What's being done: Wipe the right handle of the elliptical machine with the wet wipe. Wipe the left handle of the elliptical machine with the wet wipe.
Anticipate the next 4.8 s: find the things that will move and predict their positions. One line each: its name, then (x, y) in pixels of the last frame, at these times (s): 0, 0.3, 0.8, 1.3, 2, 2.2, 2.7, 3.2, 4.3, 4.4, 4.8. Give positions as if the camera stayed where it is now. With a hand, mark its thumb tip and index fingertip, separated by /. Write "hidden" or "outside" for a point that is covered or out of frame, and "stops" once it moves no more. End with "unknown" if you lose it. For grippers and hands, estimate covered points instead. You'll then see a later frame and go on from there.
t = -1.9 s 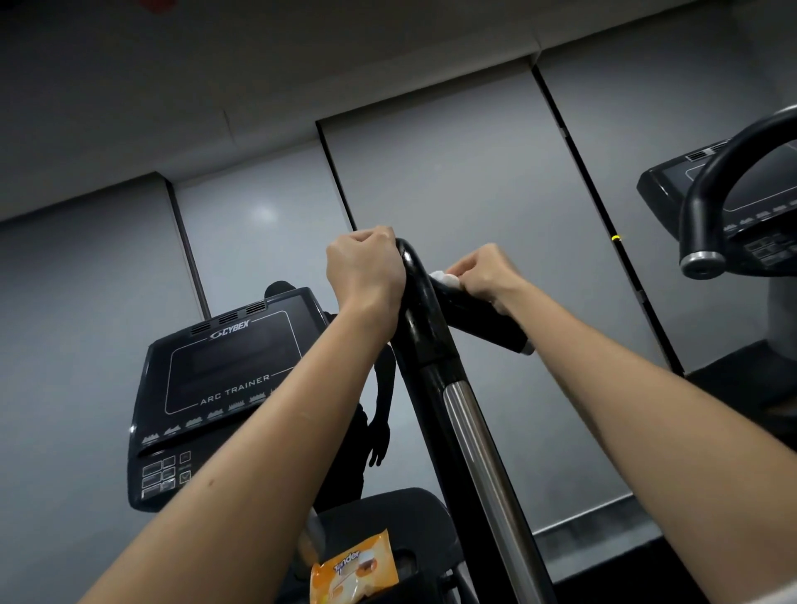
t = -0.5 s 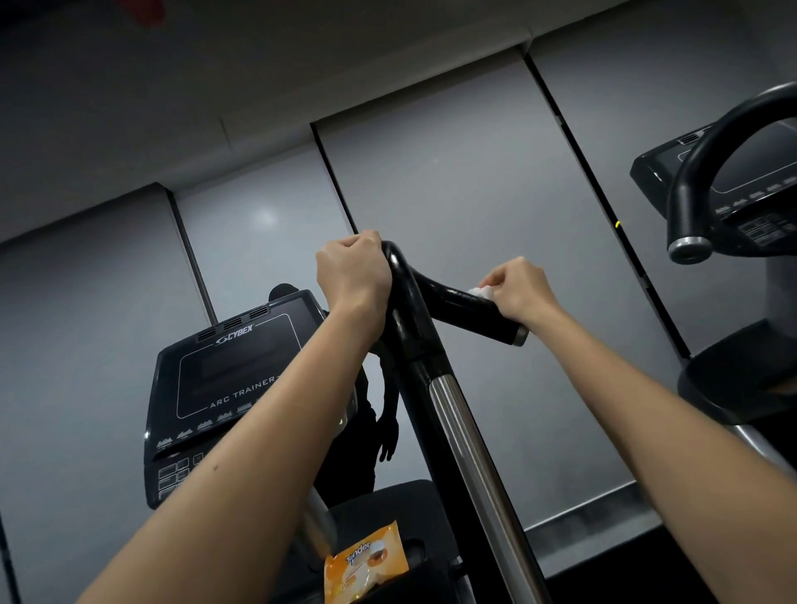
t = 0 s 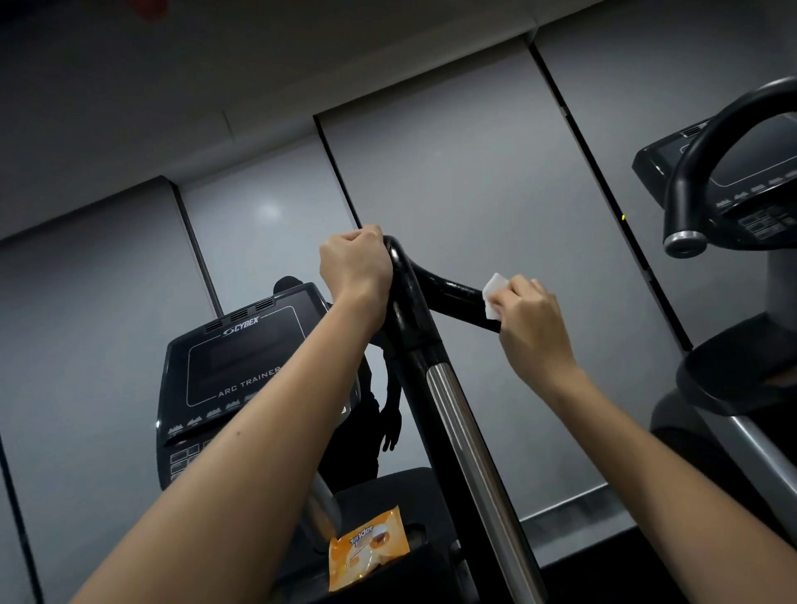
white wet wipe: (494, 294) (495, 305) (510, 384) (241, 594) outside outside outside outside outside outside outside
left hand: (375, 239)/(368, 249) (371, 234)/(368, 252) (345, 345)/(366, 328) (173, 594)/(215, 593) outside outside outside outside outside outside outside
right hand: (514, 311)/(497, 310) (521, 319)/(500, 322) (516, 363)/(503, 356) (257, 566)/(254, 538) outside outside outside outside outside outside outside

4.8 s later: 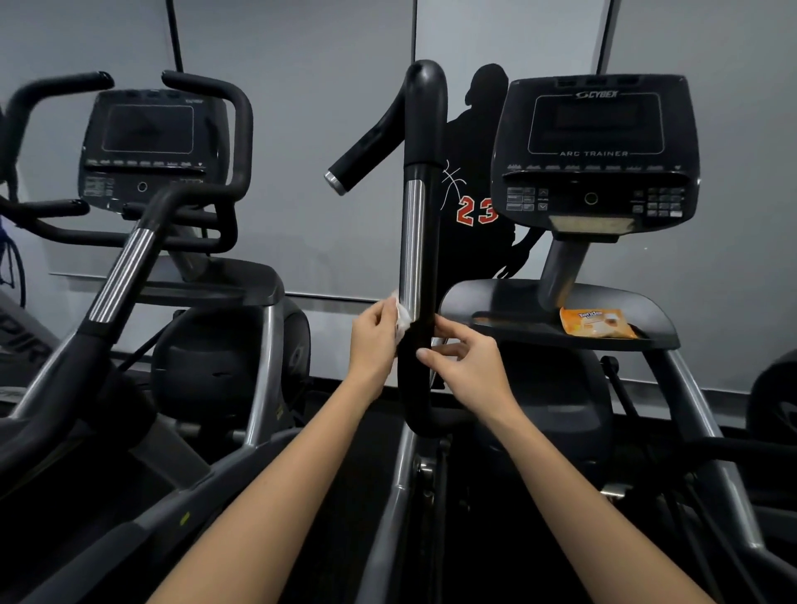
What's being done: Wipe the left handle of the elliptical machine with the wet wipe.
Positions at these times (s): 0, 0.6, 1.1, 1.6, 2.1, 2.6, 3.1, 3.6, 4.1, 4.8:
white wet wipe: (401, 316) (410, 253) (407, 257) (417, 248) (402, 244) (402, 197) (399, 323) (400, 309) (419, 333) (436, 295)
left hand: (393, 295)/(403, 325) (410, 258)/(412, 240) (407, 241)/(403, 223) (421, 238)/(410, 214) (399, 228)/(399, 216) (397, 180)/(406, 179) (397, 299)/(407, 301) (399, 283)/(400, 281) (399, 307)/(413, 308) (397, 269)/(401, 261)
right hand: (417, 352)/(427, 312) (422, 321)/(433, 291) (442, 297)/(432, 289) (442, 239)/(443, 226) (436, 234)/(441, 218) (435, 234)/(440, 218) (440, 284)/(439, 270) (446, 316)/(435, 305) (428, 336)/(430, 327) (437, 288)/(435, 273)

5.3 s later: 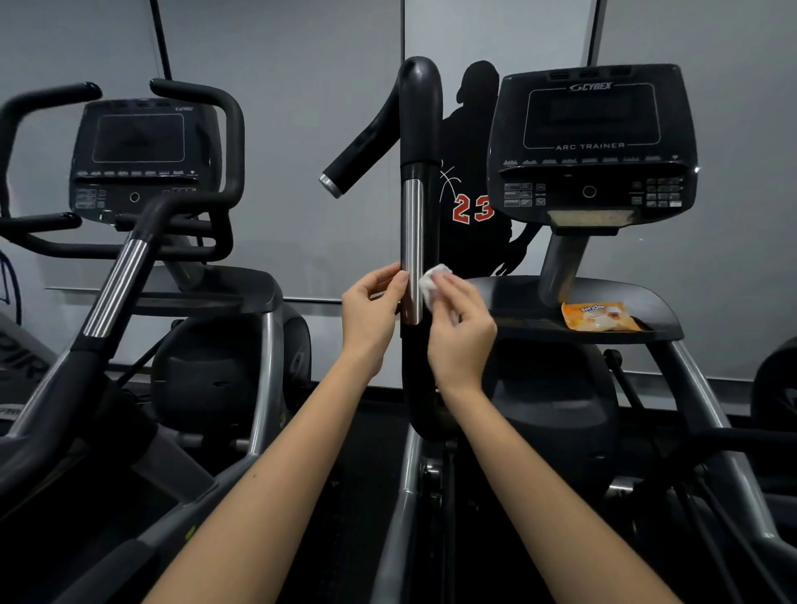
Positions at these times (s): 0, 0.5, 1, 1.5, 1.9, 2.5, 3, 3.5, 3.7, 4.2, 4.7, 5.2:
white wet wipe: (435, 285) (431, 317) (441, 301) (436, 245) (434, 287) (437, 273) (440, 193) (429, 193) (439, 177) (447, 211) (451, 206) (418, 198)
left hand: (403, 274)/(403, 263) (404, 275)/(406, 266) (403, 275)/(403, 265) (403, 276)/(405, 265) (396, 252)/(399, 245) (398, 241)/(403, 232) (397, 237)/(403, 229) (398, 191)/(403, 178) (399, 191)/(402, 178) (399, 193)/(403, 181) (424, 195)/(422, 191) (401, 177)/(396, 189)
right hand: (437, 293)/(434, 270) (432, 327)/(431, 302) (442, 305)/(442, 289) (436, 252)/(440, 232) (432, 290)/(432, 265) (436, 272)/(436, 249) (437, 191)/(433, 189) (419, 194)/(440, 169) (435, 169)/(439, 167) (446, 212)/(431, 222) (448, 192)/(436, 179) (448, 200)/(436, 167)

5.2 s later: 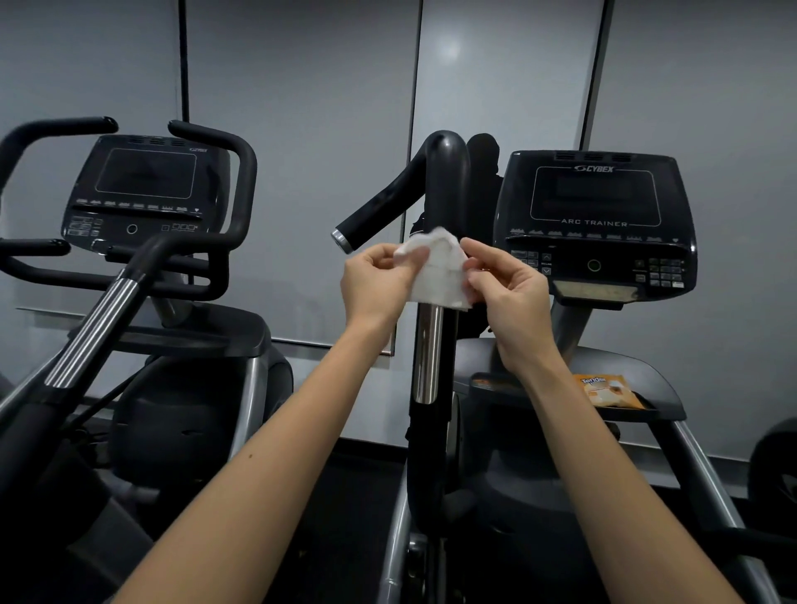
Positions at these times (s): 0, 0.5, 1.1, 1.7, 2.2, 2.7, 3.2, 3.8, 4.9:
white wet wipe: (440, 268) (438, 259) (429, 273) (414, 261) (416, 247) (410, 360) (405, 386) (413, 324) (471, 217)
left hand: (423, 244)/(417, 256) (446, 264)/(438, 240) (423, 273)/(426, 259) (417, 251)/(439, 257) (419, 239)/(439, 248) (416, 349)/(424, 345) (409, 377)/(433, 397) (418, 308)/(426, 308) (461, 182)/(483, 192)
right hand: (470, 273)/(461, 239) (471, 273)/(467, 251) (461, 281)/(462, 255) (458, 277)/(466, 257) (458, 279)/(468, 257) (461, 281)/(470, 259) (459, 282)/(469, 262) (460, 282)/(469, 262) (507, 184)/(484, 195)

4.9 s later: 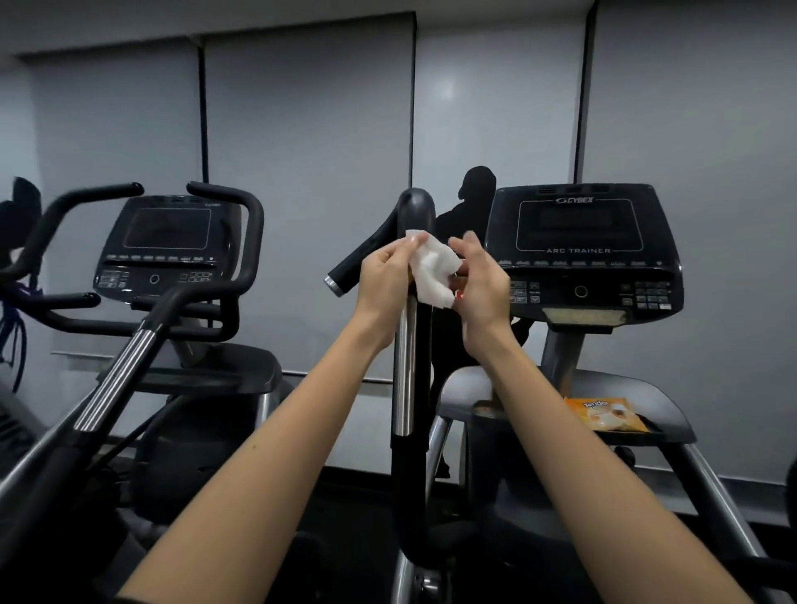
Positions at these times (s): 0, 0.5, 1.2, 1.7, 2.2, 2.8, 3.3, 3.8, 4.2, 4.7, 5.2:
white wet wipe: (432, 268) (440, 245) (428, 260) (441, 205) (435, 265) (422, 184) (440, 225) (436, 240) (418, 228) (400, 216) (406, 261)
left hand: (420, 239)/(439, 247) (399, 208)/(402, 214) (402, 212)/(402, 215) (402, 211)/(403, 214) (403, 210)/(404, 212) (403, 211)/(404, 213) (402, 211)/(403, 213) (400, 212)/(400, 215) (420, 230)/(415, 227) (400, 214)/(395, 201) (400, 269)/(402, 248)
right hand: (462, 238)/(443, 247) (439, 246)/(433, 238) (422, 257)/(422, 243) (435, 193)/(430, 200) (439, 259)/(432, 247) (415, 168)/(421, 174) (422, 236)/(417, 229) (435, 240)/(433, 232) (453, 230)/(437, 207) (438, 243)/(427, 227) (430, 247)/(432, 224)

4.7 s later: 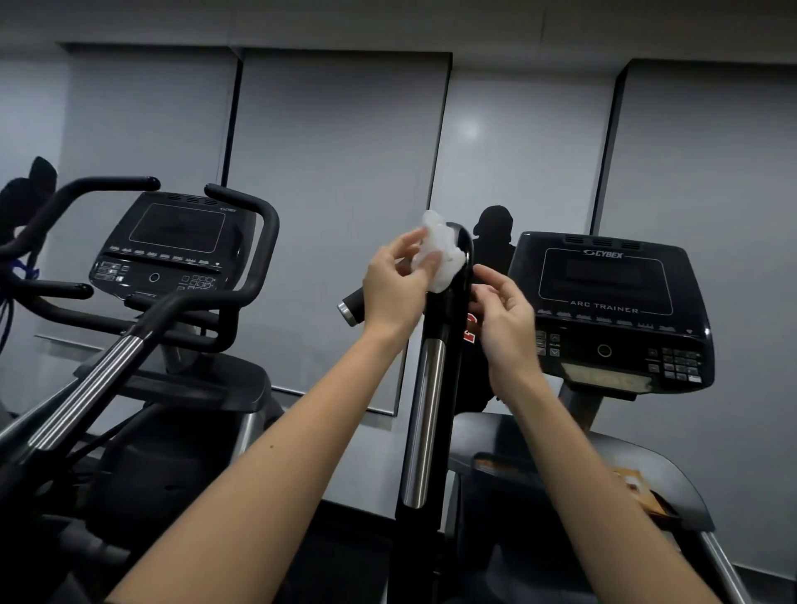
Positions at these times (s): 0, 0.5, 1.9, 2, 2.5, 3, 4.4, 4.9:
white wet wipe: (438, 252) (440, 302) (446, 215) (456, 218) (454, 239) (430, 243) (433, 225) (436, 212)
left hand: (439, 249)/(435, 234) (432, 311)/(437, 287) (426, 219)/(443, 210) (445, 214)/(451, 212) (444, 232)/(454, 232) (429, 230)/(430, 230) (426, 228)/(434, 222) (442, 213)/(438, 212)
right hand: (477, 286)/(467, 267) (467, 290)/(471, 264) (477, 239)/(467, 230) (477, 239)/(469, 230) (478, 239)/(468, 230) (481, 238)/(466, 233) (474, 231)/(467, 260) (472, 233)/(472, 261)

